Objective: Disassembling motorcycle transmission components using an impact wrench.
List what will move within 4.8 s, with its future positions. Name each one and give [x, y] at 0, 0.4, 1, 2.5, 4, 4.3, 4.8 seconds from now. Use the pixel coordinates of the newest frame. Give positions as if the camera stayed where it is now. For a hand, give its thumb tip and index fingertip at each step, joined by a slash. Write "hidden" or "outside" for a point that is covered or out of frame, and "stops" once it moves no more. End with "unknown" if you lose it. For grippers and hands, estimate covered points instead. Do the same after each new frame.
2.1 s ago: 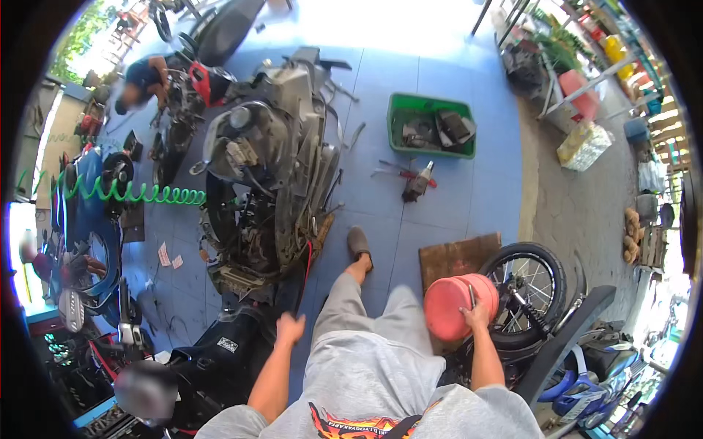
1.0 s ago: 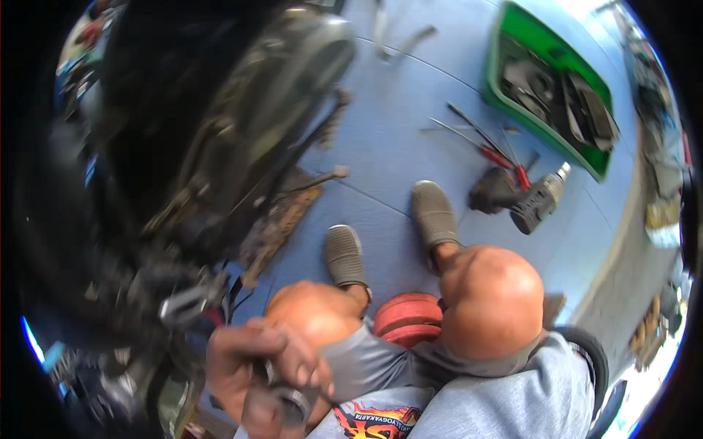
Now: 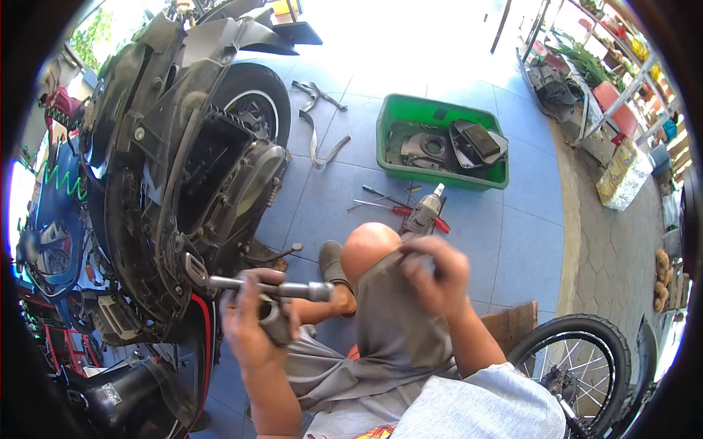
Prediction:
cordless impact wrench: [423, 214] [423, 227] [461, 238] [465, 227] [444, 218] [416, 212] [397, 226]
long socket extension: [269, 289] [327, 193] hidden hidden [346, 197] [324, 198] [324, 198]
bunch of short metal sockets: [272, 319] [325, 207] hidden [408, 229] [405, 220] stops
left hand: [241, 273]/[275, 276] [319, 184]/[331, 194] [403, 208]/[404, 219] [409, 248]/[403, 226] [351, 183]/[356, 189] [315, 181]/[322, 185] [308, 188]/[314, 186]
right hand: [408, 266]/[409, 248] [400, 244]/[415, 229] [444, 243]/[450, 237] [443, 232]/[452, 219] [436, 228]/[430, 219] [391, 234]/[387, 214] [379, 238]/[378, 221]

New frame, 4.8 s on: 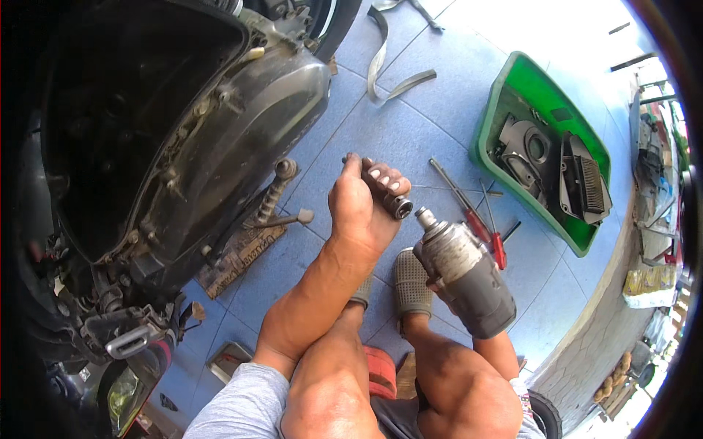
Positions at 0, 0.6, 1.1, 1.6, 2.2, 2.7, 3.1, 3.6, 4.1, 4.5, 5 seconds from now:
cordless impact wrench: [466, 274] [500, 290] [506, 257] [472, 288] [482, 300] [456, 287] [428, 291] [397, 296] [384, 306] [371, 282] [344, 267]
long socket extension: [379, 189] [319, 241] [307, 250] [296, 259] [390, 223] [331, 243] [314, 241] [306, 239] [299, 231] [284, 207] [272, 204]
left hand: [353, 155]/[368, 163] [332, 247]/[323, 259] [298, 382]/[291, 385] [320, 273]/[311, 257] [419, 255]/[394, 225] [343, 224]/[348, 233] [297, 211]/[306, 224] [276, 205]/[290, 220] [294, 220]/[310, 236] [295, 211]/[301, 208] [277, 215]/[284, 209]
right hand: [432, 276]/[443, 251] [452, 297]/[455, 244] [498, 271]/[475, 225] [434, 313]/[439, 257] [418, 324]/[436, 285] [412, 297]/[425, 264] [394, 288]/[398, 264] [380, 301]/[387, 271] [394, 288]/[389, 267] [362, 270]/[363, 243] [330, 264]/[337, 240]

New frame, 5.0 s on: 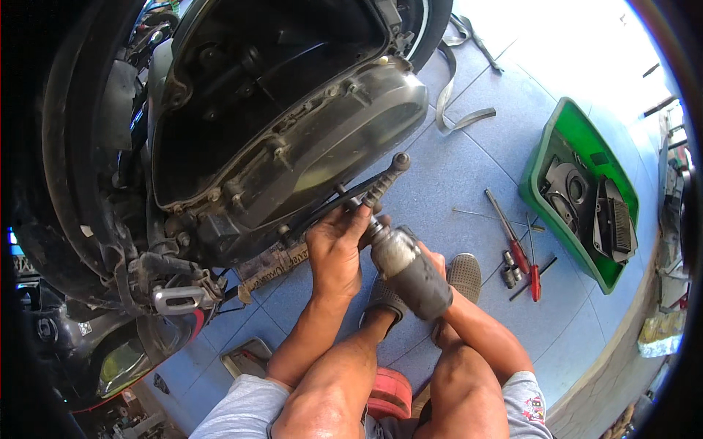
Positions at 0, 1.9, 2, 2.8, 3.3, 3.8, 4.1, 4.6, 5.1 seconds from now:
cordless impact wrench: [410, 271] [365, 329] [367, 329] [392, 300] [404, 301] [466, 253] [468, 236] [456, 251] [490, 207]
long socket extension: [351, 202] [274, 225] [275, 225] [311, 181] [311, 183] [383, 129] [378, 122] [373, 128] [426, 95]
left hand: [367, 208]/[372, 204] [269, 243]/[305, 236] [269, 245]/[306, 237] [325, 194]/[345, 198] [320, 200]/[348, 197] [412, 148]/[445, 156] [414, 143]/[449, 162] [401, 157]/[438, 166] [456, 119]/[472, 133]
right hand: [389, 271]/[400, 248] [376, 310]/[375, 288] [379, 311]/[377, 289] [381, 292]/[389, 259] [396, 286]/[398, 265] [423, 264]/[431, 230] [423, 249]/[431, 220] [430, 245]/[441, 225] [446, 226]/[453, 195]

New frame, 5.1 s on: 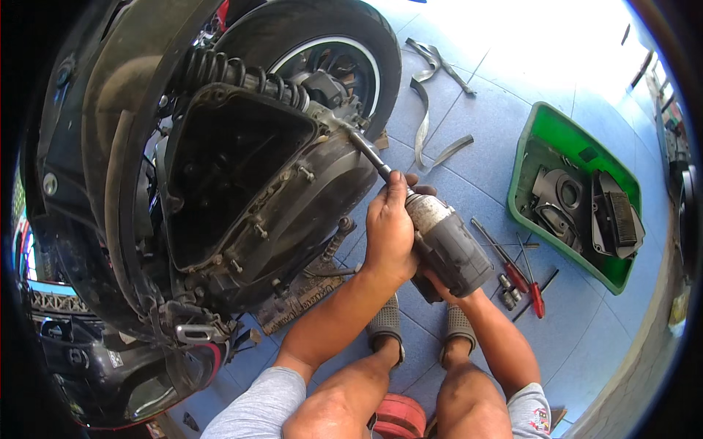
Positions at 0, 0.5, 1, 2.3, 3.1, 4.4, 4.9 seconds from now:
cordless impact wrench: [447, 244] [457, 231] [455, 242] [452, 247] [404, 272] [405, 275] [388, 314]
long socket extension: [371, 155] [373, 151] [376, 156] [391, 180] [362, 221] [362, 220] [345, 253]
left hand: [393, 174]/[416, 181] [397, 161]/[419, 170] [403, 171]/[420, 172] [401, 186]/[418, 189] [356, 218]/[347, 202] [355, 211]/[350, 199] [343, 252]/[340, 235]
right hand: [414, 266]/[416, 237] [423, 255]/[424, 225] [425, 270]/[425, 242] [427, 270]/[429, 246] [383, 290]/[381, 283] [380, 290]/[382, 281] [367, 326]/[369, 311]

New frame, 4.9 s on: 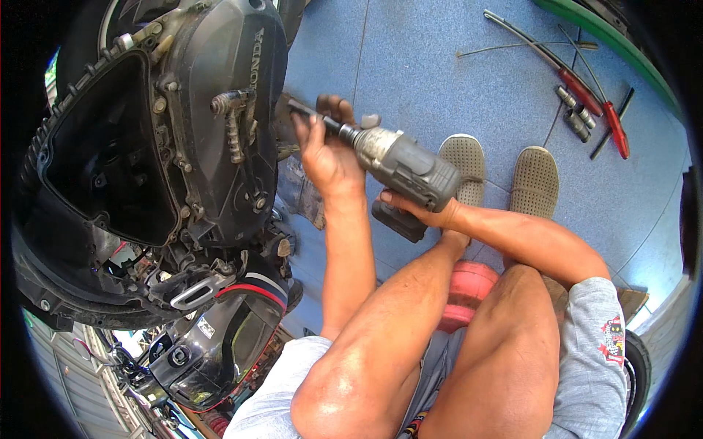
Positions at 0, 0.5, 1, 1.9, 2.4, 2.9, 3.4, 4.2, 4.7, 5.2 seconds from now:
red round plastic stool: [467, 294] [467, 294] [467, 294] [467, 294] [467, 294] [439, 346] [401, 390] [558, 291] [572, 277] [587, 260]
cordless impact wrench: [406, 170] [392, 169] [394, 169] [466, 179] [457, 172] [423, 105] [359, 111] [357, 138] [418, 130] [382, 236]
long socket extension: [315, 116] [302, 129] [303, 129] [355, 117] [354, 169] [372, 166] [336, 162] [334, 174] [344, 163] [280, 218]
left hand: [312, 116]/[302, 99] [294, 122]/[287, 111] [288, 121]/[294, 111] [348, 113]/[361, 99] [436, 295]/[425, 288] [467, 295]/[448, 292] [410, 341]/[421, 350] [575, 285]/[567, 285] [579, 276]/[574, 262] [269, 236]/[260, 221]
right hand: [383, 194]/[381, 174] [371, 193]/[368, 177] [381, 199]/[367, 178] [483, 165]/[467, 129] [471, 153]/[450, 132] [443, 137]/[427, 129] [411, 138]/[398, 132] [388, 162]/[378, 159] [411, 155]/[403, 140] [405, 208]/[369, 187]

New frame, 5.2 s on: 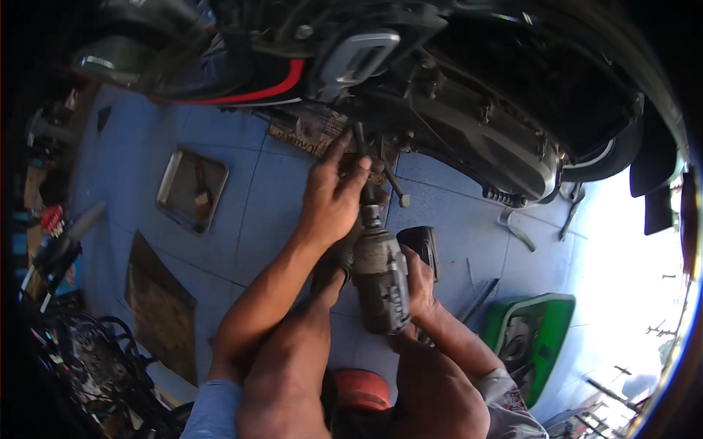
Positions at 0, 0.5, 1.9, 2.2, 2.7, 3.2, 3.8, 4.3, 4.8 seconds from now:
cordless impact wrench: [381, 277] [335, 255] [332, 205] [333, 206] [342, 218] [353, 237] [342, 211] [341, 209] [335, 207]
long socket extension: [362, 159] [331, 155] [335, 134] [337, 135] [345, 142] [342, 154] [341, 135] stops
left hand: [364, 164]/[360, 134] [326, 158]/[328, 138] [335, 121]/[348, 104] [335, 109]/[347, 95] [333, 106]/[345, 99] [325, 110]/[327, 111] [334, 107]/[340, 103] [338, 108]/[349, 106] [337, 112]/[348, 121]
right hand: [383, 274]/[395, 246] [349, 255]/[354, 232] [322, 222]/[350, 193] [318, 220]/[348, 191] [340, 227]/[367, 199] [359, 237]/[377, 216] [341, 220]/[363, 199] [333, 215]/[353, 198] [321, 217]/[344, 196]

